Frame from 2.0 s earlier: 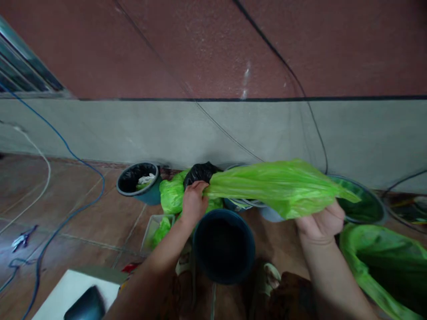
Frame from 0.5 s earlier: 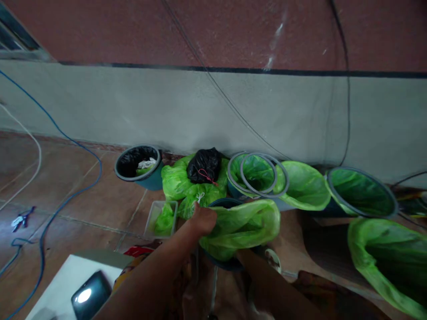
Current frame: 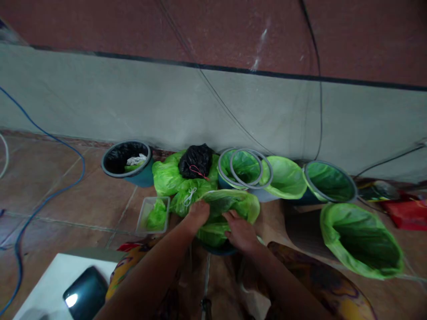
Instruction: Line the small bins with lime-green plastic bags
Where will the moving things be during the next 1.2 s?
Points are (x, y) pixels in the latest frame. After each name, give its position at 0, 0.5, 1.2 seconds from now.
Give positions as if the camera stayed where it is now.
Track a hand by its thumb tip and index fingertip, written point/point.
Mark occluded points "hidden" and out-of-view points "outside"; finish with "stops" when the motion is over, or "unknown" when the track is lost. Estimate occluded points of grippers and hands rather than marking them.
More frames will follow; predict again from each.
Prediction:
lime-green plastic bag: (227, 216) (228, 226) (225, 232)
left hand: (205, 210)/(207, 213) (201, 223)/(204, 206) (209, 199)/(206, 194)

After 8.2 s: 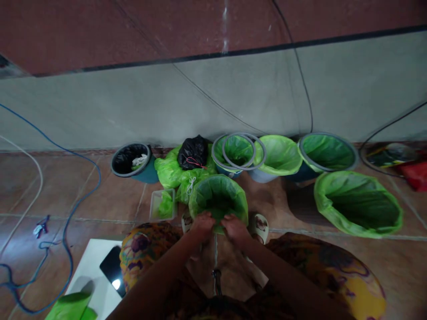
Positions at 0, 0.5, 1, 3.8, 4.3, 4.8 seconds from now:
grey plastic bin ring: (244, 151) (244, 151) (244, 151) (244, 151) (244, 151) (238, 157)
left hand: (213, 226)/(213, 228) (204, 229)/(206, 228) unknown
right hand: (225, 228)/(223, 230) (228, 229)/(226, 231) (243, 218)/(240, 209) (229, 176)/(228, 179) unknown

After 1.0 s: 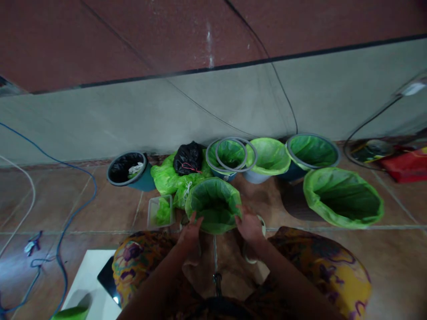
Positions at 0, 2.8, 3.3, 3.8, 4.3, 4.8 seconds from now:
grey plastic bin ring: (236, 155) (236, 155) (236, 155) (230, 160) (213, 200) (214, 206)
right hand: (237, 218)/(235, 209) (223, 179)/(223, 182) unknown

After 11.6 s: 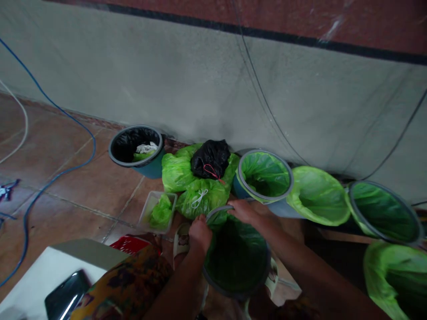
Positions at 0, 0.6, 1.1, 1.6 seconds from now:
lime-green plastic bag: (237, 252) (237, 253) (231, 250) (236, 242)
grey plastic bin ring: (237, 252) (237, 253) (231, 250) (236, 242)
left hand: (203, 228)/(205, 223) (228, 215)/(226, 201) (222, 211)/(223, 206) (213, 255)/(207, 238)
right hand: (228, 213)/(227, 212) (255, 218)/(252, 211) (250, 221)/(251, 218) (270, 231)/(272, 225)

